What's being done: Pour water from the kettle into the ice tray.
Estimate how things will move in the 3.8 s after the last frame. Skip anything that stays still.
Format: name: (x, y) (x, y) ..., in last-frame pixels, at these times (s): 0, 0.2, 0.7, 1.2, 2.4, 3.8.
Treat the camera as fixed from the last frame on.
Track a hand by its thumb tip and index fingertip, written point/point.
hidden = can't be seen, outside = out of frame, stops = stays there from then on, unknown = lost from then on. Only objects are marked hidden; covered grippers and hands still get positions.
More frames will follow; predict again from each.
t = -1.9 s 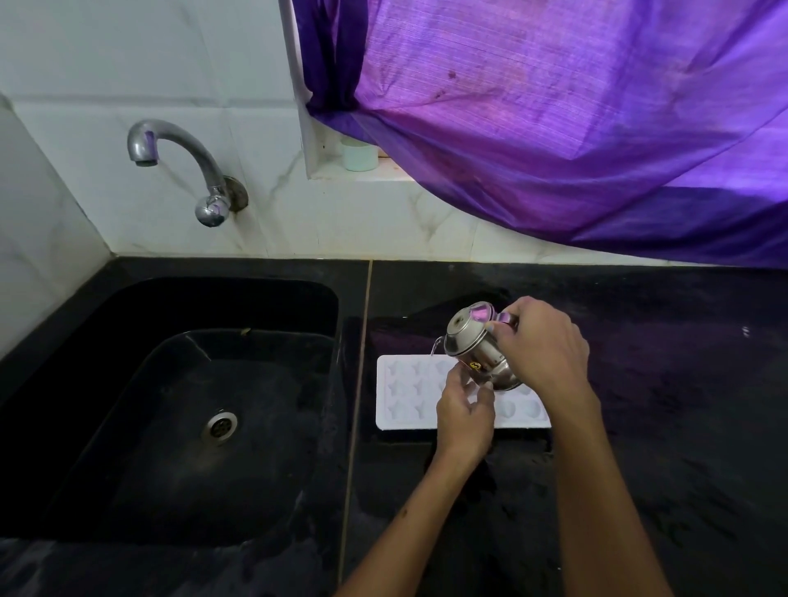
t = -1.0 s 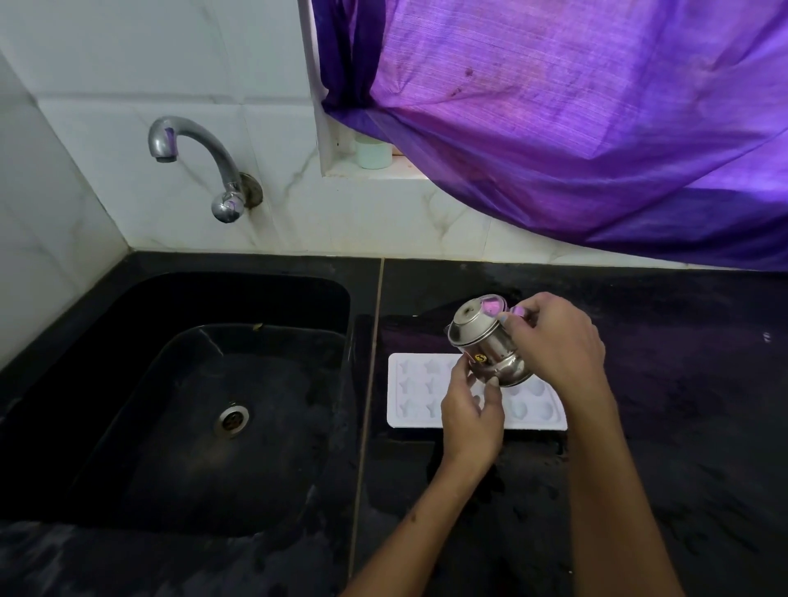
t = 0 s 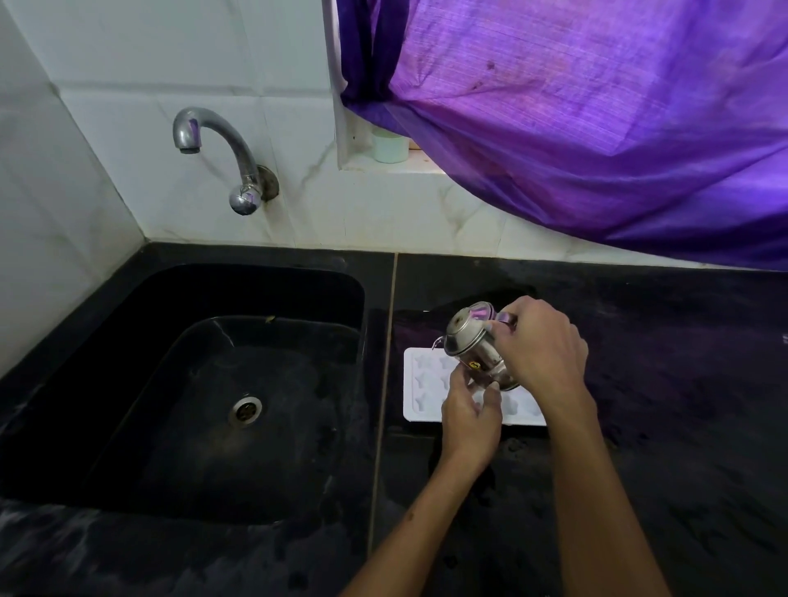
small steel kettle: (481, 346) (483, 346) (561, 349) (633, 377) (642, 368) (615, 369)
left hand: (493, 384)/(481, 359) (491, 384)/(476, 356) (561, 385)/(543, 352) (637, 424)/(621, 389) (651, 415)/(638, 376) (620, 414)/(600, 380)
right hand: (491, 314)/(499, 314) (497, 319)/(502, 321) (585, 319)/(592, 324) (650, 343)/(655, 344) (657, 341)/(670, 352) (632, 338)/(642, 343)

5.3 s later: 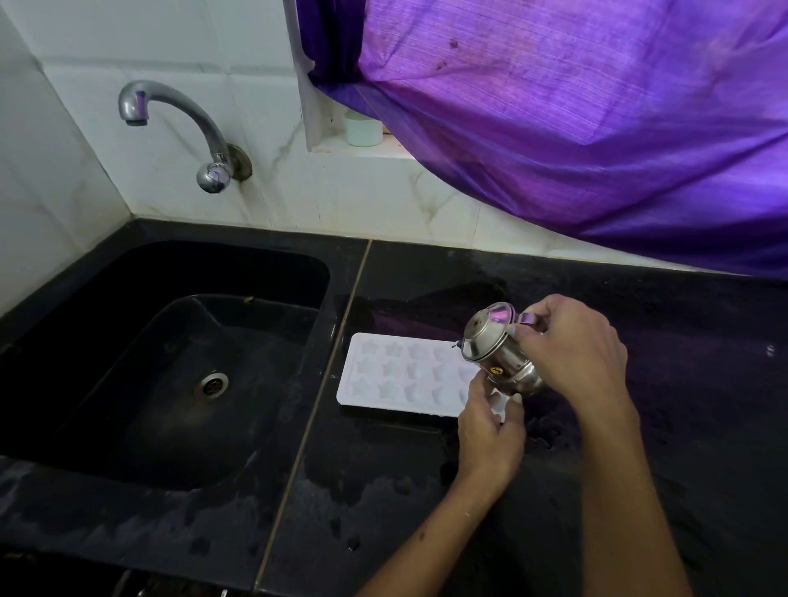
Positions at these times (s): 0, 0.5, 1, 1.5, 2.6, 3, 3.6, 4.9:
small steel kettle: (502, 348) (507, 352) (508, 351) (480, 345) (467, 347) (466, 340) (444, 342) (429, 329)
left hand: (514, 397)/(503, 364) (519, 403)/(505, 368) (508, 401)/(497, 366) (484, 394)/(480, 360) (477, 392)/(479, 368) (466, 388)/(460, 355) (452, 390)/(450, 360) (431, 383)/(428, 344)
right hand: (516, 319)/(519, 322) (517, 320)/(522, 323) (521, 324)/(527, 325) (489, 316)/(495, 317) (476, 316)/(482, 315) (471, 311)/(483, 311) (442, 313)/(449, 312) (431, 301)/(440, 299)

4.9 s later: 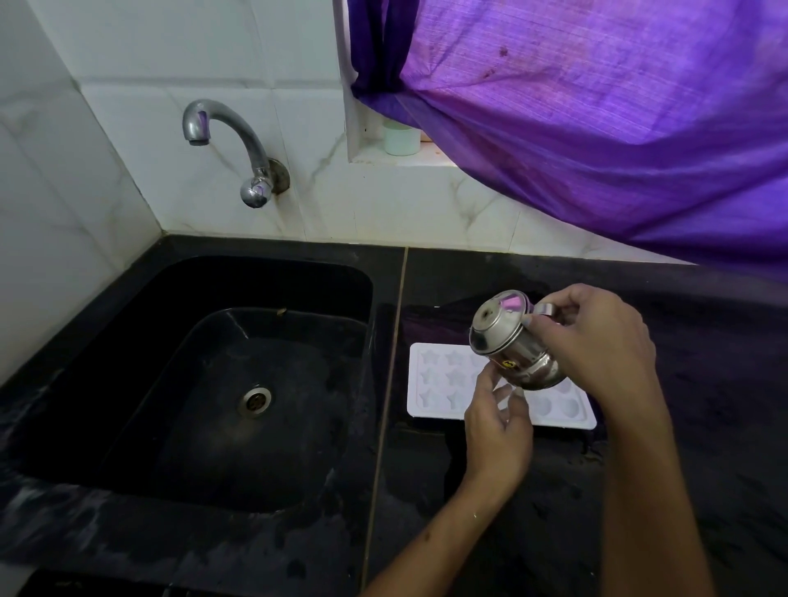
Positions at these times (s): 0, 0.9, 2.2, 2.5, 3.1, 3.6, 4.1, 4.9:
small steel kettle: (515, 340) (489, 341) (651, 369) (659, 382) (658, 382) (662, 384) (635, 381) (630, 383)
left hand: (516, 393)/(506, 354) (501, 391)/(492, 359) (663, 430)/(646, 388) (668, 440)/(653, 403) (669, 440)/(652, 407) (661, 438)/(650, 409) (645, 432)/(632, 398) (644, 433)/(631, 397)
right hand: (524, 312)/(532, 309) (495, 317)/(500, 313) (669, 347)/(682, 346) (677, 362)/(698, 367) (677, 363)/(694, 363) (690, 358)/(716, 369) (654, 351)/(668, 352) (652, 354)/(662, 358)

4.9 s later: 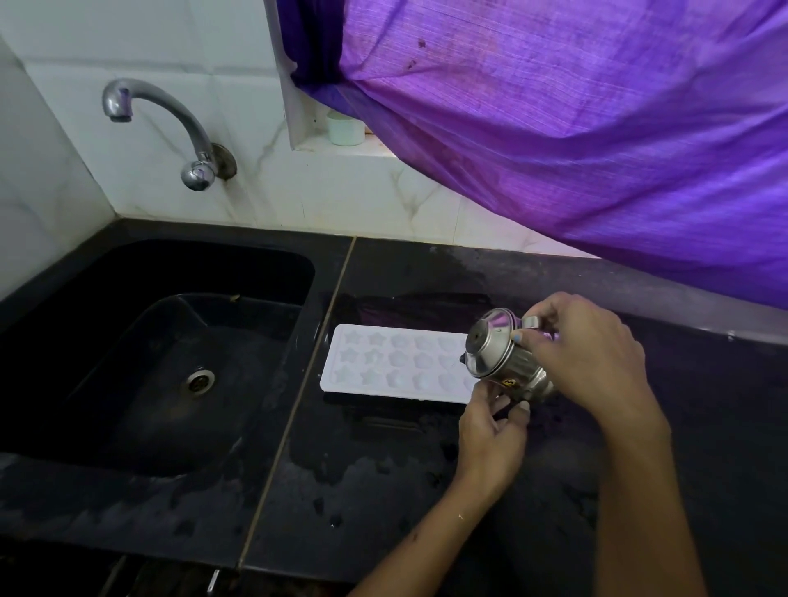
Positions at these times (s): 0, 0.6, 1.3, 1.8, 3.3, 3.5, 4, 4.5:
small steel kettle: (507, 354) (481, 346) (478, 349) (480, 348) (448, 340) (448, 342) (445, 328) (415, 331)
left hand: (524, 405)/(518, 371) (507, 398)/(494, 364) (506, 403)/(497, 375) (504, 401)/(498, 375) (472, 390)/(465, 364) (471, 391)/(465, 366) (456, 381)/(446, 348) (438, 384)/(432, 357)
right hand: (517, 325)/(523, 327) (485, 315)/(496, 316) (479, 319)/(486, 318) (486, 319)/(493, 319) (448, 310)/(452, 306) (450, 311)/(454, 307) (452, 301)/(462, 295) (408, 304)/(413, 296)

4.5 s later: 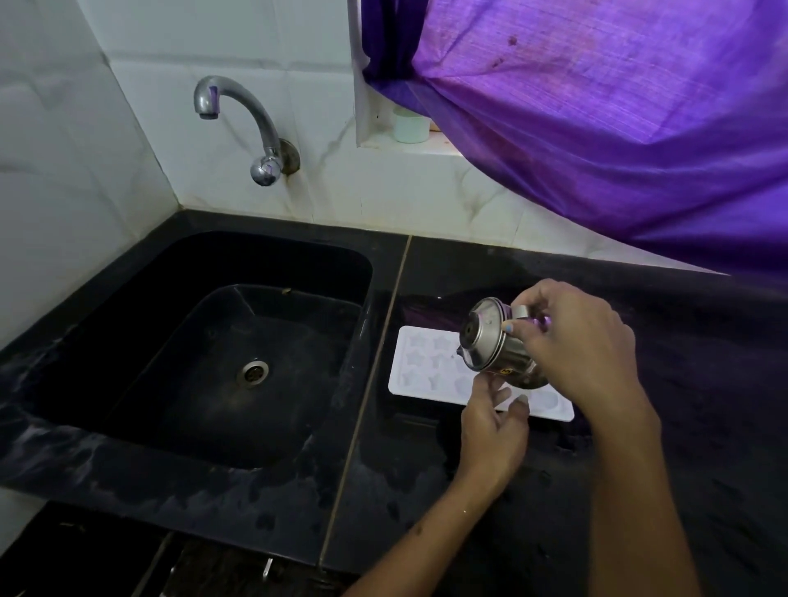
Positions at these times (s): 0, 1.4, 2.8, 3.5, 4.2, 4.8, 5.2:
small steel kettle: (501, 342) (491, 339) (472, 337) (482, 291) (477, 250) stops
left hand: (519, 397)/(510, 368) (501, 395)/(493, 357) (476, 385)/(475, 359) (460, 307)/(456, 276) (461, 241)/(454, 237) (453, 240)/(444, 236) (402, 278)/(396, 278)
right hand: (504, 315)/(509, 308) (494, 311)/(503, 307) (474, 313)/(484, 307) (515, 289)/(516, 283) (503, 246)/(504, 242) (513, 245)/(519, 247) (578, 306)/(582, 312)

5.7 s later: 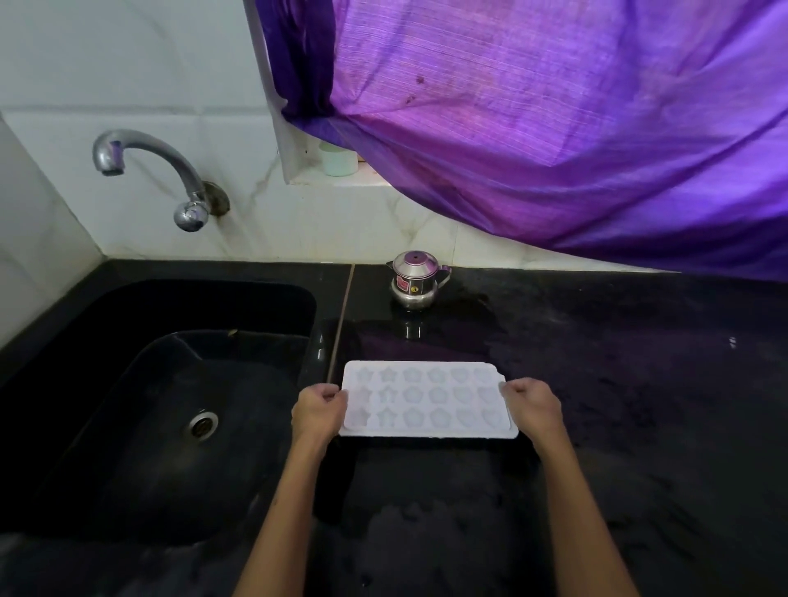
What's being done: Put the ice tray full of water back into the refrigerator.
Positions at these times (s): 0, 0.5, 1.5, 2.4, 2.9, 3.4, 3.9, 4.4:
white ice tray: (426, 399) (396, 406) hidden hidden hidden hidden hidden hidden
left hand: (341, 394)/(344, 392) (306, 427)/(313, 412) unknown
right hand: (505, 382)/(500, 398) (474, 375)/(471, 377) outside unknown

